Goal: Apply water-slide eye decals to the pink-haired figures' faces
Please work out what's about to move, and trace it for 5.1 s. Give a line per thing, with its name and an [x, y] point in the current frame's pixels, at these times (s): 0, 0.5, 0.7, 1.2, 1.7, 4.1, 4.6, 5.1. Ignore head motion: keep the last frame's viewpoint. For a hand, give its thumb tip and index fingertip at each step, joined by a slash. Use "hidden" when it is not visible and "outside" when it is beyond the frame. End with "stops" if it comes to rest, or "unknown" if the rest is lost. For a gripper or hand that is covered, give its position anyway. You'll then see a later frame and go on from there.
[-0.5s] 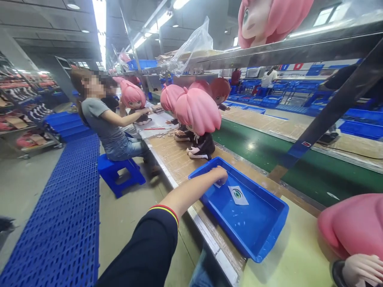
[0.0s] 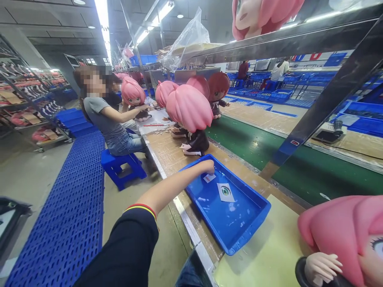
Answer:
pink-haired figure in black dress: [350, 255] [350, 255] [350, 255] [350, 255] [350, 255] outside outside outside
red mouth decal: hidden [230, 168] [236, 177] [305, 174] outside outside outside outside

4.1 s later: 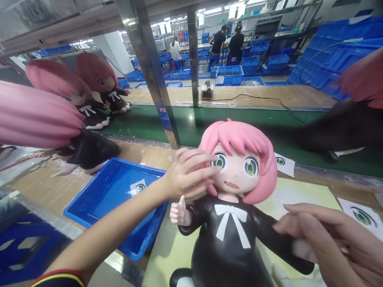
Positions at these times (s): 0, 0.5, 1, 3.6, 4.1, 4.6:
pink-haired figure in black dress: [231, 219] [235, 222] [238, 222] [234, 240] outside outside
red mouth decal: [231, 185] [236, 183] [241, 182] [234, 176] stops
left hand: [209, 178]/[218, 169] [228, 191]/[244, 179] [229, 190]/[244, 176] [185, 189]/[197, 183] [193, 247]/[195, 237] [189, 260]/[192, 245]

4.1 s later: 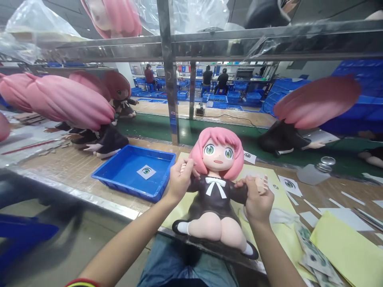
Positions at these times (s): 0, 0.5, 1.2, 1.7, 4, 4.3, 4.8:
left hand: [196, 157]/[195, 166] [194, 161]/[194, 169] [202, 151]/[205, 144] [211, 169]/[217, 163] [214, 170]/[221, 158] [213, 176]/[221, 165] [212, 169]/[217, 145]
right hand: [247, 174]/[242, 183] [246, 178]/[240, 190] [248, 178]/[243, 191] [249, 183]/[246, 194] stops

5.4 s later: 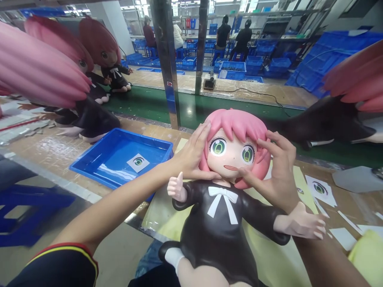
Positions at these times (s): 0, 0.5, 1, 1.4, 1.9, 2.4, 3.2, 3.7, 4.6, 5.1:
left hand: [217, 183]/[212, 125] [218, 182]/[212, 125] [219, 182]/[213, 126] [219, 182]/[213, 125] [219, 183]/[213, 126] [222, 166]/[208, 118] [242, 157]/[209, 118] [240, 162]/[206, 117] [239, 168]/[201, 117] [238, 156]/[208, 119]
right hand: [240, 168]/[258, 140] [233, 169]/[255, 138] [241, 173]/[236, 164] [240, 174]/[236, 163] [245, 172]/[244, 161] [254, 168]/[258, 157] [250, 166]/[263, 151] [302, 205]/[298, 194] [321, 224]/[294, 209] unknown

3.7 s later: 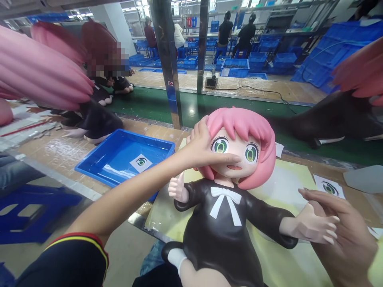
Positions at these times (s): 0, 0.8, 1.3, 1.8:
left hand: [242, 162]/[207, 116] [242, 168]/[203, 117] [241, 156]/[209, 118] [239, 154]/[209, 115]
right hand: [309, 206]/[304, 195] [330, 228]/[301, 211] unknown

